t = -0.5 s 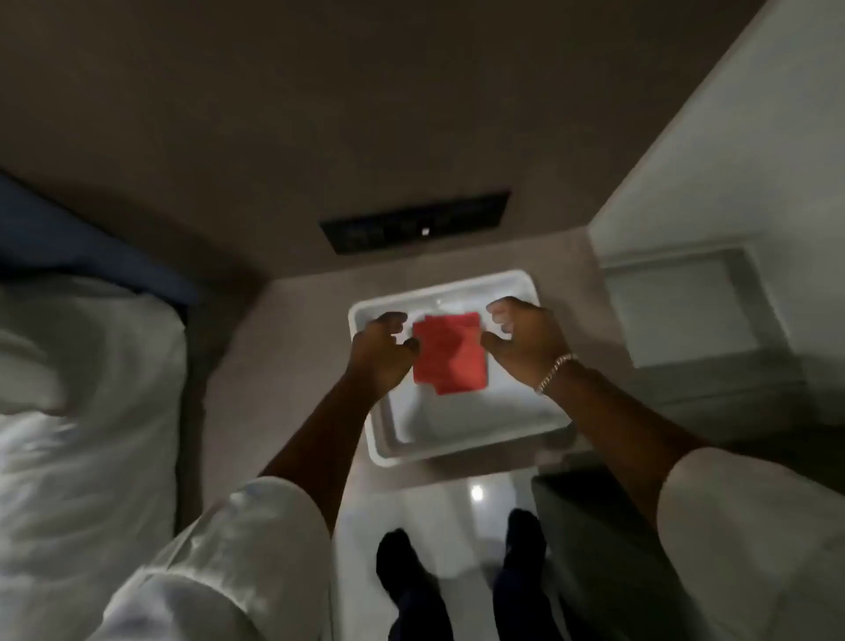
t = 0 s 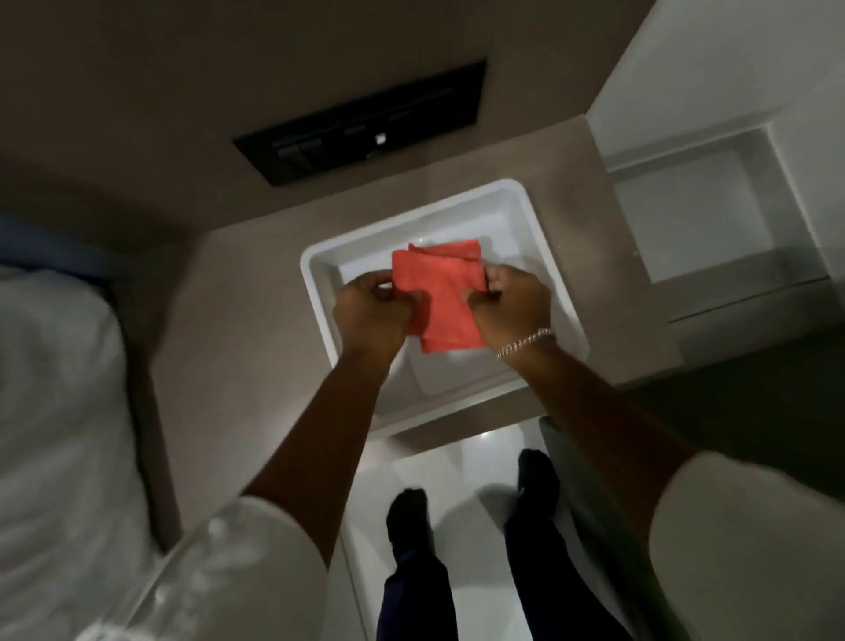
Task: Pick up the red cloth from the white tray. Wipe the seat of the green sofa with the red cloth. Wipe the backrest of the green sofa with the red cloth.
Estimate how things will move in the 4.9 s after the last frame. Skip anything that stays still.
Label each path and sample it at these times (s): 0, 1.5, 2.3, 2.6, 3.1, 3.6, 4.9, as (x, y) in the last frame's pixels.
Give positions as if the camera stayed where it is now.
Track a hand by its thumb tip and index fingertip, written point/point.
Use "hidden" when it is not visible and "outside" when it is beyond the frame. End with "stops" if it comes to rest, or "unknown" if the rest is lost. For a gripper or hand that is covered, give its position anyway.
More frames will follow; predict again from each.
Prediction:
folded red cloth: (442, 295) outside outside outside outside outside hidden
left hand: (417, 296)/(404, 278) outside outside outside outside outside unknown
right hand: (474, 294)/(471, 287) outside outside outside outside outside unknown

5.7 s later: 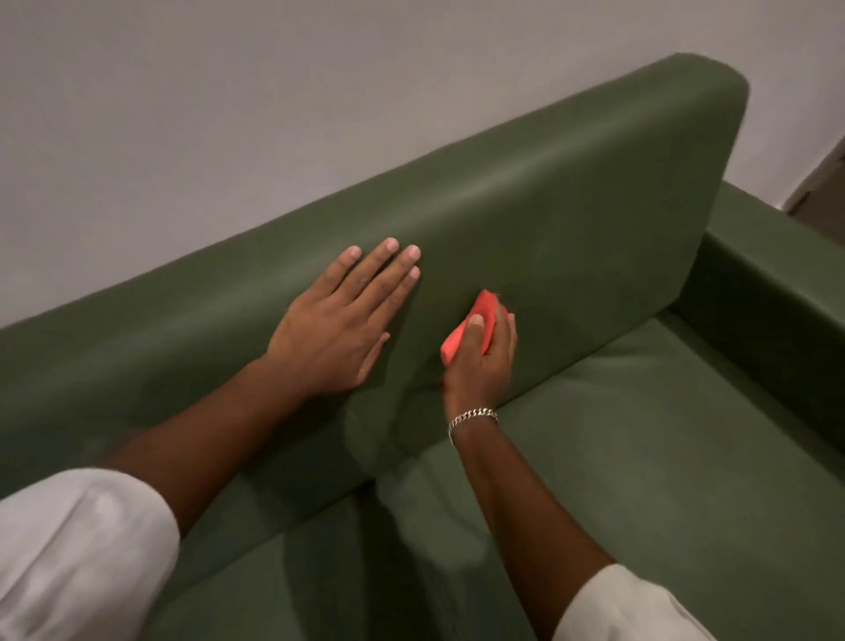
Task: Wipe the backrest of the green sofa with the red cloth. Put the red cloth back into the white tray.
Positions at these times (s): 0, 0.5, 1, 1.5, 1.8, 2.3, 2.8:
folded red cloth: (473, 330) (292, 403) (135, 504) (121, 450) (175, 517) outside hidden
left hand: (384, 326)/(410, 260) (43, 419)/(57, 336) outside outside outside outside unknown
right hand: (479, 319)/(495, 300) (280, 392)/(309, 351) (104, 493)/(155, 452) (85, 443)/(136, 400) (153, 537)/(150, 497) outside unknown

